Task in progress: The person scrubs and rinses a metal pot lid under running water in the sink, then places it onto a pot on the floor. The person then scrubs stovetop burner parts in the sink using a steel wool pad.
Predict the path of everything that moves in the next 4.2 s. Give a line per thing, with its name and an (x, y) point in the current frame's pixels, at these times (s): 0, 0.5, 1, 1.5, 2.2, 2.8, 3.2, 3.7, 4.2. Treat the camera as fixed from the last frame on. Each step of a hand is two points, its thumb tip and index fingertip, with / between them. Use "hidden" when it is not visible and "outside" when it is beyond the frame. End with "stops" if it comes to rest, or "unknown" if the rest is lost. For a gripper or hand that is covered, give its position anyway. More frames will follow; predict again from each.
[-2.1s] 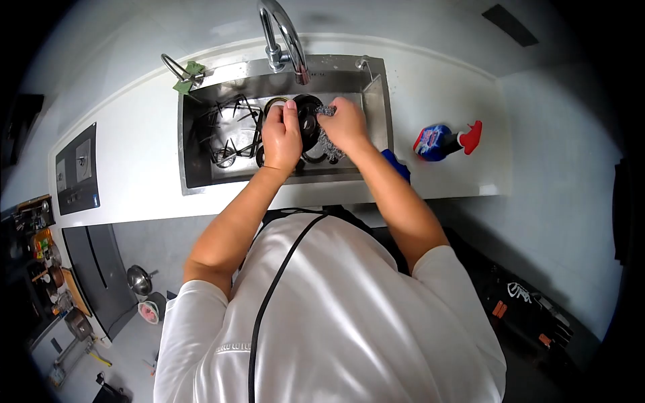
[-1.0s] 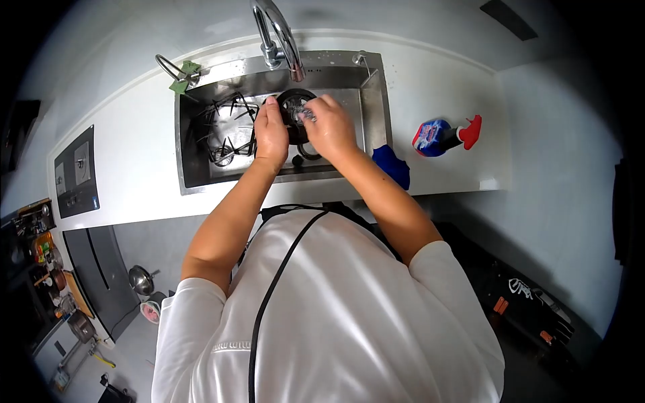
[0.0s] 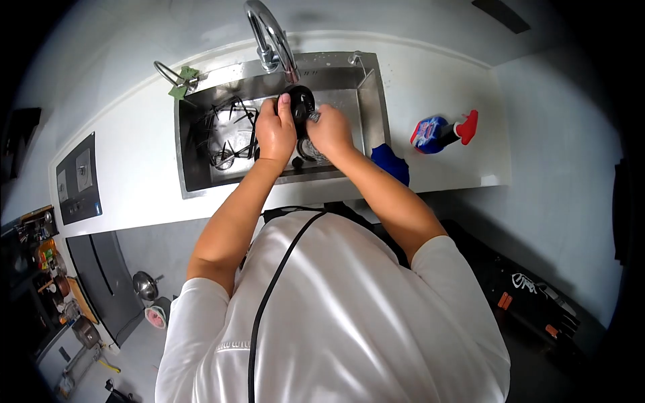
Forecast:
round black and silver burner head: (299, 111) (292, 110) (286, 109) (303, 117) (295, 111) (294, 108) (302, 108) (284, 103) (295, 104)
steel wool pad: (313, 131) (317, 115) (316, 132) (334, 119) (322, 130) (312, 114) (321, 138) (337, 133) (316, 122)
left hand: (286, 97)/(284, 109) (273, 91)/(276, 107) (255, 94)/(274, 102) (282, 97)/(296, 102) (268, 94)/(287, 100) (273, 90)/(287, 103) (288, 93)/(291, 101) (258, 89)/(272, 92) (265, 92)/(283, 92)
right hand: (311, 120)/(318, 119) (314, 113)/(324, 111) (311, 111)/(319, 111) (323, 103)/(332, 99) (317, 108)/(325, 111) (306, 116)/(314, 107) (307, 118)/(311, 121) (330, 105)/(327, 112) (317, 102)/(328, 106)

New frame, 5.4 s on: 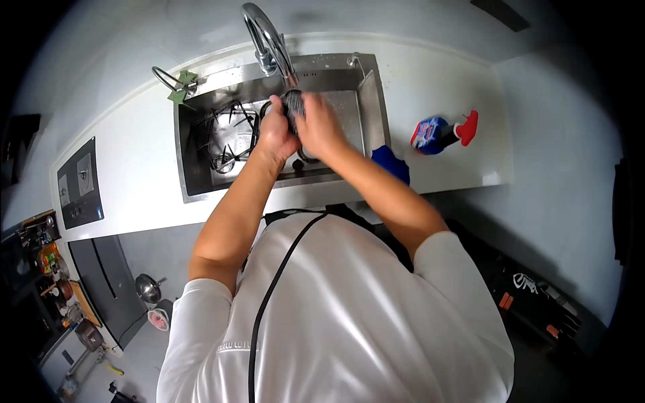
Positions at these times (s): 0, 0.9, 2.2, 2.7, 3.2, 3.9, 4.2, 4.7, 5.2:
round black and silver burner head: (290, 114) (312, 110) (300, 116) (306, 112) (307, 125) (302, 139) (303, 140) (298, 126) (306, 142)
steel wool pad: (295, 104) (344, 124) (328, 113) (337, 102) (342, 118) (296, 125) (295, 124) (324, 123) (332, 127)
left hand: (276, 97)/(304, 95) (294, 112)/(287, 103) (286, 113)/(287, 101) (286, 105)/(292, 95) (295, 119)/(298, 112) (305, 136)/(306, 122) (302, 139)/(306, 125) (291, 124)/(292, 108) (301, 136)/(308, 126)
right hand: (298, 114)/(304, 97) (339, 109)/(334, 106) (327, 109)/(328, 97) (328, 106)/(332, 95) (337, 111)/(337, 107) (310, 126)/(298, 116) (308, 126)/(298, 114) (331, 129)/(326, 115) (324, 125)/(325, 112)

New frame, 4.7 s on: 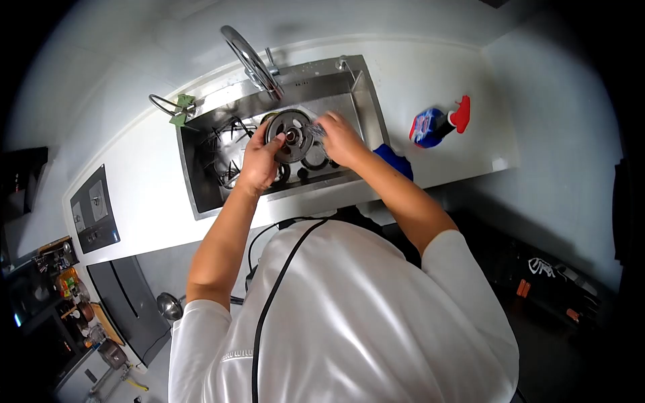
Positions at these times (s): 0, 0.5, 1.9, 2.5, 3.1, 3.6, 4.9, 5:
round black and silver burner head: (290, 136) (301, 150) (292, 126) (286, 125) (280, 127) (294, 141) (300, 152) (298, 149)
steel wool pad: (316, 130) (325, 133) (288, 159) (284, 160) (315, 134) (291, 116) (290, 132) (316, 128)
left hand: (284, 135)/(283, 120) (295, 145)/(301, 134) (274, 122)/(280, 118) (263, 120)/(271, 115) (261, 121)/(270, 115) (283, 127)/(292, 124) (291, 142)/(295, 135) (292, 144)/(296, 136)
right hand: (324, 135)/(318, 122) (316, 132)/(317, 119) (302, 159)/(285, 155) (296, 159)/(281, 156) (315, 140)/(313, 123) (297, 120)/(296, 106) (294, 134)/(294, 118) (314, 127)/(316, 116)

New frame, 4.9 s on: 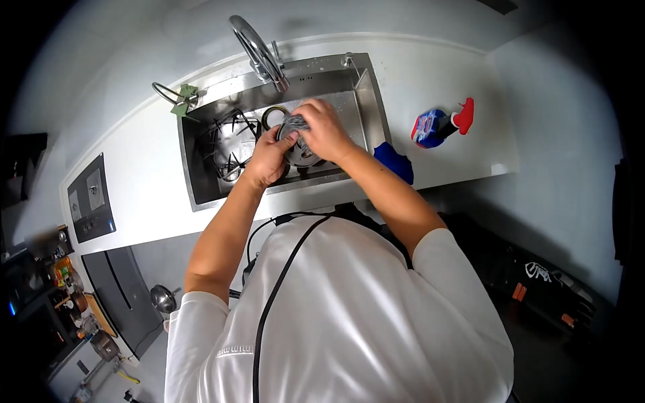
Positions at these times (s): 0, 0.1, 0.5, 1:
round black and silver burner head: (302, 145) (301, 142) (302, 131) (307, 131)
steel wool pad: (293, 125) (320, 123) (328, 133) (334, 116)
left hand: (294, 135)/(298, 128) (295, 137)/(299, 130) (306, 138)/(307, 120) (289, 123)/(300, 124)
right hand: (298, 127)/(298, 111) (318, 121)/(320, 110) (329, 109)/(320, 116) (325, 109)/(323, 106)

